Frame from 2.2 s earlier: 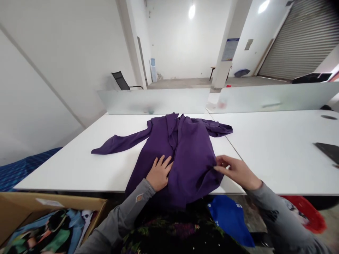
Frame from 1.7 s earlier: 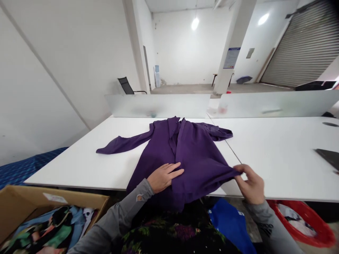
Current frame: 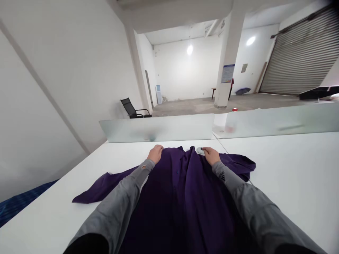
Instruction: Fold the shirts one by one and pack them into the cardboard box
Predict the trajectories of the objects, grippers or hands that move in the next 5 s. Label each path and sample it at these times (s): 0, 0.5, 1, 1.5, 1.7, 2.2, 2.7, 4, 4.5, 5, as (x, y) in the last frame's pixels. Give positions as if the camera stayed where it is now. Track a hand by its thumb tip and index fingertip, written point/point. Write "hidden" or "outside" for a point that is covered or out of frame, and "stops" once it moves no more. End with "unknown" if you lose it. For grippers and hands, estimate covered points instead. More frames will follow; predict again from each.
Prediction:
purple button-up shirt: (182, 190) (184, 184) (183, 187) (184, 183) (185, 186) (179, 190) (180, 193) (180, 191) (179, 192) (179, 194)
left hand: (161, 149)/(164, 150) (169, 157)/(169, 152) (164, 151)/(165, 148) (169, 146)/(168, 145) (169, 149)/(167, 145) (149, 161)/(147, 162) (146, 158)/(146, 155) (185, 194)/(186, 179) (184, 198)/(186, 184) outside/(214, 253)
right hand: (204, 151)/(201, 151) (199, 153)/(196, 151) (196, 149)/(197, 148) (192, 144)/(193, 145) (195, 145)/(197, 145) (177, 153)/(180, 154) (189, 149)/(189, 146) (248, 167)/(244, 162) unknown

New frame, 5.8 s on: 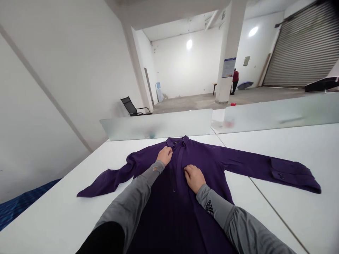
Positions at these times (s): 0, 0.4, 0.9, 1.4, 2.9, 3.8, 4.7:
purple button-up shirt: (176, 183) (174, 182) (174, 181) (175, 180) (173, 188) (173, 194) (170, 198)
left hand: (171, 152)/(172, 153) (172, 146)/(172, 147) (174, 146)/(175, 145) (185, 146)/(184, 146) (171, 187)/(172, 176) (172, 181)/(176, 181) (177, 220)/(177, 217)
right hand: (186, 171)/(184, 171) (186, 172)/(184, 173) (187, 172)/(184, 173) (186, 173)/(184, 174) (183, 181)/(181, 177) (177, 228)/(183, 231) outside

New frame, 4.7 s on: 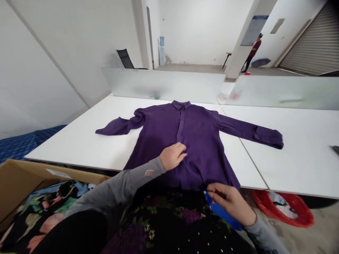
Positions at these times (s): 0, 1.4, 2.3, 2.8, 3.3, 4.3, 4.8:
left hand: (185, 152)/(185, 152) (189, 196)/(188, 193) (190, 151)/(191, 142) (194, 137)/(193, 129) (192, 138)/(192, 130) (155, 120)/(157, 120) (136, 126)/(133, 135)

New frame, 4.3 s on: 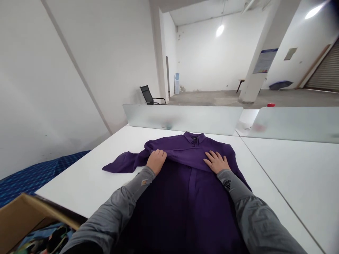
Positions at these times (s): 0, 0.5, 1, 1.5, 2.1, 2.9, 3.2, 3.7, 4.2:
left hand: (162, 157)/(164, 156) (141, 164)/(137, 174) (114, 155)/(114, 154) (188, 157)/(192, 154) (164, 152)/(160, 146) (166, 143)/(166, 143) (159, 140)/(160, 140) (152, 154)/(155, 152) (158, 158)/(158, 150)
right hand: (205, 159)/(205, 152) (205, 158)/(205, 152) (204, 158)/(205, 152) (229, 147)/(220, 147) (222, 151)/(221, 150) (222, 152)/(222, 154) (220, 155)/(222, 157) (218, 155)/(223, 152) (221, 156)/(222, 153)

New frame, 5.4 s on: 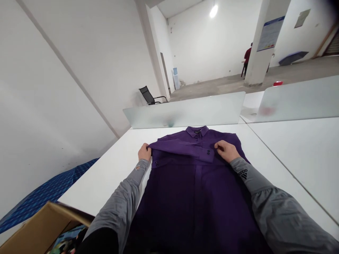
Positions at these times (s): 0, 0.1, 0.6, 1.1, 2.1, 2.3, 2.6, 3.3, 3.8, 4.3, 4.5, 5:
left hand: (149, 148)/(150, 148) (149, 151)/(150, 151) (151, 152)/(151, 153) (150, 157)/(153, 155) (166, 173)/(167, 164) (162, 171)/(164, 168) (154, 142)/(157, 143) (163, 144)/(164, 144) (154, 140)/(155, 138) (163, 151)/(162, 145) (162, 151)/(160, 143) (166, 155)/(165, 148)
right hand: (219, 151)/(215, 149) (214, 153)/(213, 152) (209, 152)/(213, 150) (221, 153)/(218, 152) (206, 163)/(206, 154) (217, 171)/(215, 162) (232, 176)/(229, 169) (231, 175)/(227, 169) (231, 176)/(227, 168) (227, 157)/(228, 160) (209, 151)/(216, 154) (226, 153)/(225, 149)

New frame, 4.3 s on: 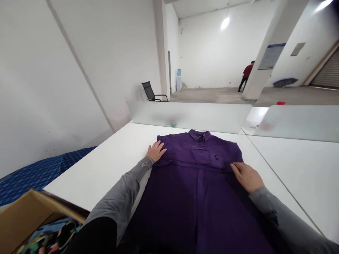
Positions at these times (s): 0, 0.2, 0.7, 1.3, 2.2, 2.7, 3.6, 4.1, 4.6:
purple button-up shirt: (200, 176) (199, 177) (198, 176) (197, 178) (199, 188) (201, 211) (199, 171) (197, 169) (198, 168)
left hand: (164, 150)/(163, 144) (164, 150)/(162, 142) (167, 155)/(166, 147) (169, 158)/(169, 150) (136, 241)/(136, 227) outside/(131, 238) (164, 148)/(161, 149) (176, 176)/(176, 165) (176, 176)/(177, 164)
right hand: (229, 164)/(228, 167) (211, 156)/(216, 160) (226, 160)/(225, 157) (213, 162)/(216, 155) outside outside (238, 155)/(238, 156) (209, 153)/(208, 146) (235, 161)/(237, 156)

